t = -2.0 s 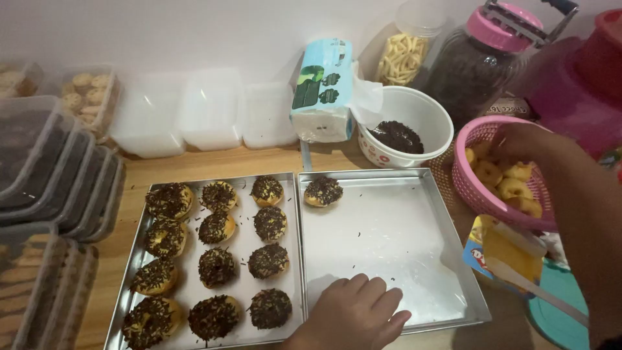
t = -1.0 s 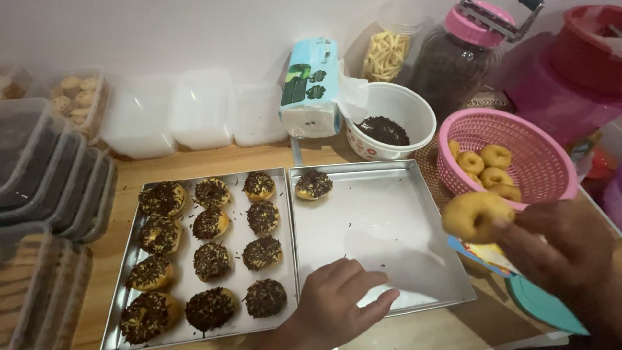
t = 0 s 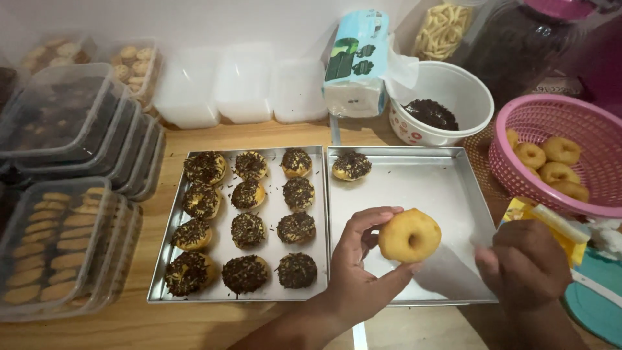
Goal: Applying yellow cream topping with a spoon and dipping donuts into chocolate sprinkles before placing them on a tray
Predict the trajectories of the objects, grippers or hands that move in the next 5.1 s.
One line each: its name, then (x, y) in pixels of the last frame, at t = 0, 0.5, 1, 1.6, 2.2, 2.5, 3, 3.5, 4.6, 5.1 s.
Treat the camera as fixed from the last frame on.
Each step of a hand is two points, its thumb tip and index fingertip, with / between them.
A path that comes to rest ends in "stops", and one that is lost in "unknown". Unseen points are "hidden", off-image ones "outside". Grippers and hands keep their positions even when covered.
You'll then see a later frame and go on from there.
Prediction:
white plastic spoon: (589, 283) (589, 283) (589, 283) (582, 258) (577, 247) (578, 247) (610, 234) (598, 245) (573, 262) (579, 252)
left hand: (418, 262)/(390, 218) (408, 254)/(391, 213) (424, 274)/(398, 226) (419, 269)/(400, 221) stops

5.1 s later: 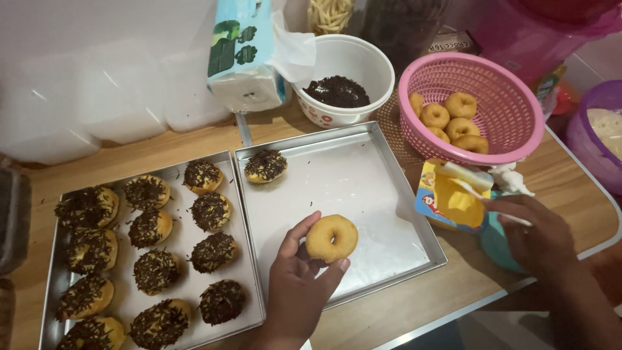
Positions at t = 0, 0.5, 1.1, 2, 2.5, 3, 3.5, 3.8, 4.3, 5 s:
plain ring donut: (331, 238) (330, 237) (328, 237) (336, 247) (340, 254) (327, 237) (329, 233) (326, 232) (324, 232) (322, 229)
white plastic spoon: (489, 202) (487, 229) (544, 184) (330, 236) (335, 222) (348, 195) (340, 196) (349, 186) (354, 174) (363, 168)
left hand: (346, 262)/(319, 216) (346, 261)/(319, 215) (342, 263)/(313, 213) (352, 281)/(324, 224) (350, 290)/(332, 226) (340, 265)/(315, 214) (339, 260)/(315, 206) (339, 258)/(314, 209) (338, 259)/(300, 204) (337, 254)/(298, 204)
right hand: (502, 217)/(487, 207) (502, 234)/(482, 224) (583, 182)/(564, 181) (387, 170)/(388, 188) (389, 165)/(392, 184) (437, 140)/(410, 167) (427, 134)/(402, 158) (437, 133)/(412, 147) (423, 151)/(405, 150) (443, 144)/(418, 145)

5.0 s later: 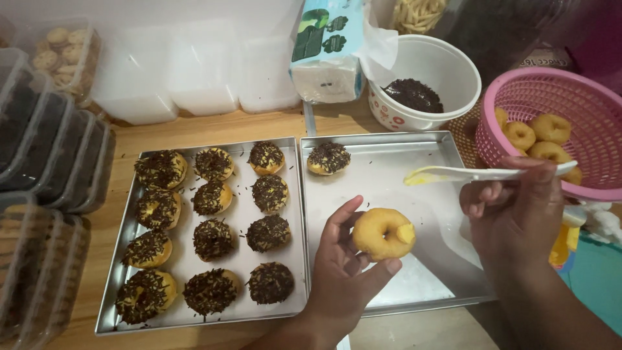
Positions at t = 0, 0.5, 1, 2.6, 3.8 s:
white plastic spoon: (489, 175) (515, 189) (586, 251) (550, 252) hidden
left hand: (398, 264)/(360, 204) (396, 262)/(360, 202) (391, 255)/(357, 198) stops
right hand: (551, 167)/(512, 164) (541, 185)/(512, 174) (596, 272)/(592, 249) unknown

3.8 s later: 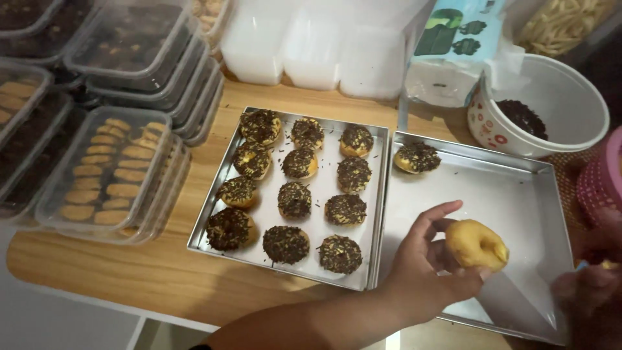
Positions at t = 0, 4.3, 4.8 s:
plain ring donut: (476, 246) (446, 244) (449, 239)
left hand: (485, 272)/(459, 207) (411, 219)/(450, 232) (415, 222)/(452, 234)

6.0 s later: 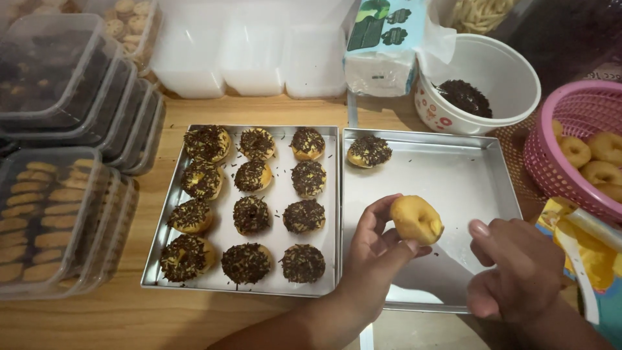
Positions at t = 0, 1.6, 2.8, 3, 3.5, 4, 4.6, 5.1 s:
plain ring donut: (416, 220) (417, 221) (424, 221) (416, 227) (425, 231) (426, 231) (419, 226) (416, 224)
white plastic spoon: (580, 274) hidden outside (583, 155) (530, 202) (521, 206) (512, 210) (511, 192)
left hand: (419, 242)/(401, 202) (417, 247)/(393, 207) (428, 240)/(422, 221) (410, 238)/(409, 208) (417, 244)/(412, 213) (419, 245)/(408, 214) (416, 235)/(406, 217) (423, 241)/(393, 217)

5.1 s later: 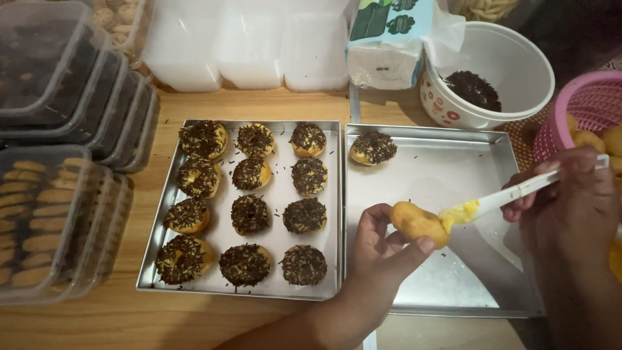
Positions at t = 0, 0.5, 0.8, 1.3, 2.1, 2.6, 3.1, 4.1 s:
plain ring donut: (420, 225) (412, 222) (409, 220) (411, 220) (408, 210) (410, 207) (414, 210) (414, 229)
white plastic spoon: (520, 191) (501, 183) (502, 183) (502, 184) (512, 184) (507, 184) (488, 186) (498, 185)
left hand: (427, 242)/(396, 216) (428, 239)/(390, 219) (426, 236)/(389, 218) (427, 237)/(389, 220) (410, 224)/(392, 206) (399, 219)/(404, 198) (400, 221)/(408, 200) (386, 224)/(428, 214)
right hand: (581, 148)/(550, 173) (542, 145)/(518, 172) (544, 145)/(520, 172) (540, 146)/(519, 173) (578, 150)/(539, 168) (555, 148)/(530, 167) (519, 151)/(499, 166) (540, 146)/(509, 167)

